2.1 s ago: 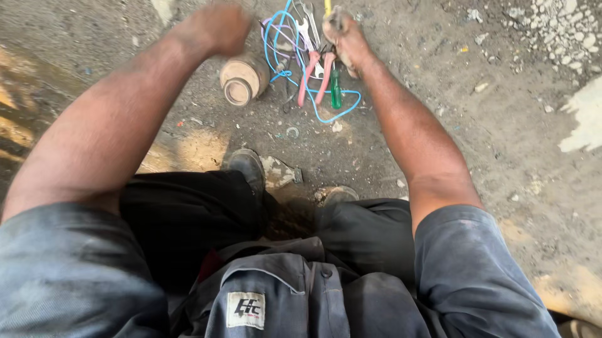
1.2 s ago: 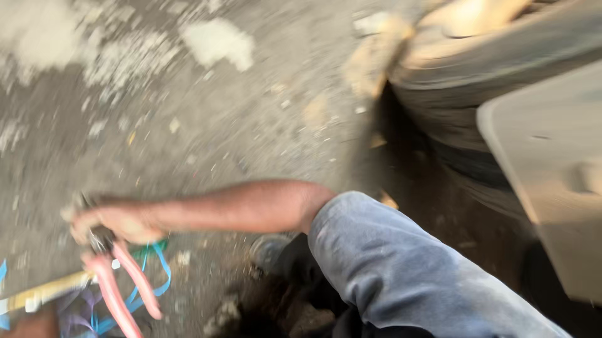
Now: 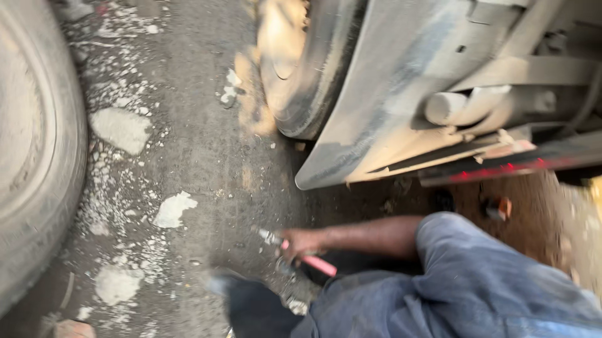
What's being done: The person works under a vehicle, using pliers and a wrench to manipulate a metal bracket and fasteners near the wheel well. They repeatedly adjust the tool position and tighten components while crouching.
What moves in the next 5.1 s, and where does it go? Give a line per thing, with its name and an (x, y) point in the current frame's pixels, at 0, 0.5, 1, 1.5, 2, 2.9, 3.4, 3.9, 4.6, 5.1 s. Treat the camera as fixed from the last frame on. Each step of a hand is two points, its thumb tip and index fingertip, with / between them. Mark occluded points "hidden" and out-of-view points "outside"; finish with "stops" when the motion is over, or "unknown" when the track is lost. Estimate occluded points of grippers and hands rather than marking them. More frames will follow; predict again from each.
pink-handled pliers: (303, 255) (264, 222) (407, 176) outside outside stops
small steel wrench: hidden hidden (137, 183) (159, 108) (207, 59) (452, 158) (461, 165) (470, 158) hidden hidden
dusty red and amber tail light: (503, 167) (503, 167) (503, 167) (503, 167) (503, 167) (496, 179) (498, 191) (510, 185) (510, 185) (506, 193)
left hand: (278, 297)/(279, 297) (173, 272)/(175, 273) (156, 179)/(157, 186) (175, 116)/(170, 122) (206, 67)/(193, 66) (426, 164)/(441, 152) (437, 172)/(453, 163) (448, 166)/(461, 155) (543, 137)/(550, 133) (530, 132)/(521, 129)
right hand: (287, 263)/(272, 248) (257, 233)/(235, 194) (382, 187)/(379, 116) outside (343, 75)/(347, 51) (458, 167)/(479, 167) (449, 181)/(480, 181) (456, 174)/(479, 176) (444, 185)/(466, 181) (451, 188)/(480, 179)

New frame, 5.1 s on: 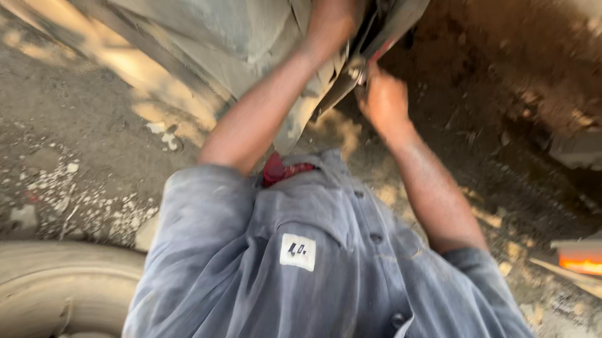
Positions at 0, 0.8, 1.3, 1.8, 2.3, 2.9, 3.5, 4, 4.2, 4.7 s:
small steel wrench: hidden (346, 89) (347, 84) (347, 79) (344, 49) (339, 14) (340, 46) (328, 115) (364, 48) (360, 99)
dusty red and amber tail light: (395, 28) (383, 14) (394, 11) (393, 27) (384, 58) (396, 42) (401, 33) (406, 44) (395, 14) (380, 33)
left hand: (368, 7)/(362, 6) (333, 127)/(344, 116) (388, 44)/(384, 24) (364, 71)/(363, 61) unknown
right hand: (360, 90)/(368, 69) (365, 83)/(359, 97) (361, 96)/(368, 84) (366, 73)/(353, 77) (346, 90)/(354, 68) (341, 76)/(342, 62) (341, 82)/(347, 67) (353, 91)/(339, 86) (348, 87)/(358, 66) (368, 71)/(363, 68)

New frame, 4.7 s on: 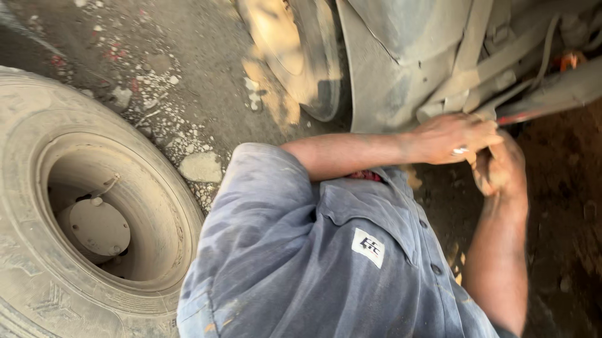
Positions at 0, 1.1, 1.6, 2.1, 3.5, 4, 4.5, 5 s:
small steel wrench: (460, 151) (449, 156) (501, 106) (502, 92) (417, 146) (415, 148) (436, 112) (455, 94)
dusty red and amber tail light: (550, 96) (550, 93) (554, 86) (547, 89) (522, 95) (514, 101) (522, 100) (506, 109)
left hand: (486, 143)/(496, 127) (476, 146)/(478, 132) (500, 112)/(496, 108) (497, 108)/(486, 109) (444, 131)/(454, 122) (445, 134)/(456, 129) (468, 112)/(458, 115) (468, 108)/(461, 116)
right hand: (488, 130)/(482, 125) (486, 134)/(491, 121) (468, 145)/(485, 124) (463, 139)/(480, 120) (445, 130)/(449, 123) (469, 126)/(475, 118) (457, 144)/(463, 132) (458, 142)/(469, 128)

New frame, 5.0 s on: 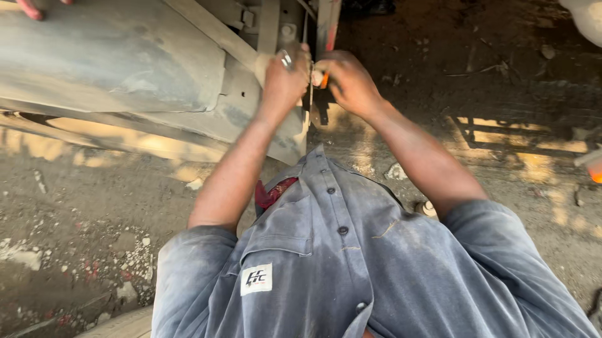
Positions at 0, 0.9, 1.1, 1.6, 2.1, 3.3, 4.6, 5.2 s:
small steel wrench: (286, 59) (290, 103) (290, 66) (285, 81) (292, 92) (303, 64) (302, 48) (311, 51)
dusty red and amber tail light: (327, 28) (326, 28) (326, 33) (326, 29) (327, 32) (317, 3) (309, 8) (310, 7)
left hand: (302, 58)/(308, 65) (301, 79)/(305, 65) (306, 56)/(308, 52) (303, 60)/(304, 60) (307, 67)/(308, 60) (302, 62)/(300, 68) (312, 55)/(302, 61) (316, 62)/(314, 65)
right hand: (331, 79)/(324, 64) (319, 80)/(319, 69) (330, 66)/(326, 57) (327, 72)/(322, 58) (328, 68)/(327, 55) (324, 69)/(315, 57) (322, 51)/(317, 61) (323, 66)/(325, 54)

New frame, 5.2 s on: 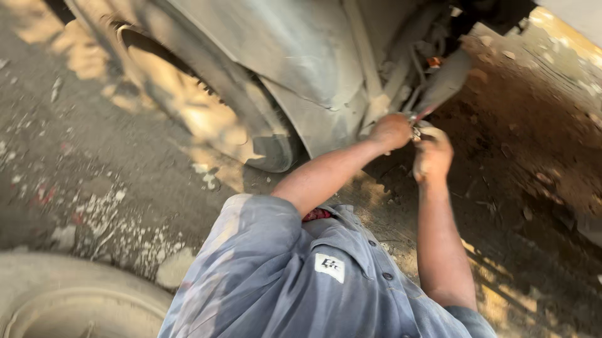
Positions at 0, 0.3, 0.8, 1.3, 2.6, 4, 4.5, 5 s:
small steel wrench: (412, 118) (423, 116) (413, 111) (396, 108) hidden (357, 69) (402, 75) hidden
dusty red and amber tail light: (444, 84) (450, 83) (429, 87) (413, 91) (362, 59) (407, 101) (400, 106) (402, 106)
left hand: (412, 129)/(405, 131) (420, 129)/(413, 134) (405, 123)/(402, 125) (387, 117)/(385, 119) outside (380, 80)/(370, 78) (402, 81)/(400, 74) (410, 69)/(417, 65)
right hand: (419, 136)/(425, 127) (420, 138)/(426, 127) (406, 138)/(415, 127) (394, 135)/(398, 126) outside (398, 126)/(417, 116) (383, 134)/(397, 121) (383, 120)/(406, 111)

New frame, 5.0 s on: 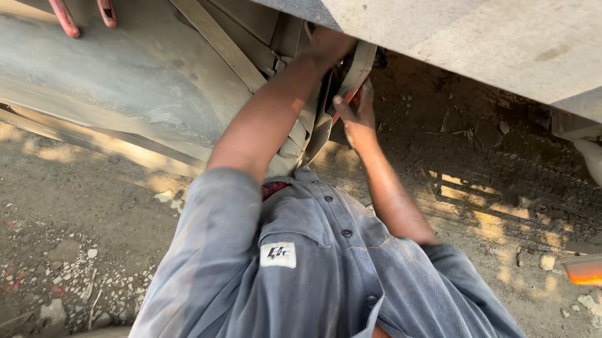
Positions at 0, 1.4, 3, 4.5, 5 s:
left hand: (353, 20)/(361, 11) (351, 35)/(348, 20) outside (350, 56)/(351, 41) outside
right hand: (337, 98)/(363, 76) (356, 55)/(379, 26) (368, 41)/(391, 16) (365, 46)/(381, 22) (366, 46)/(388, 22)

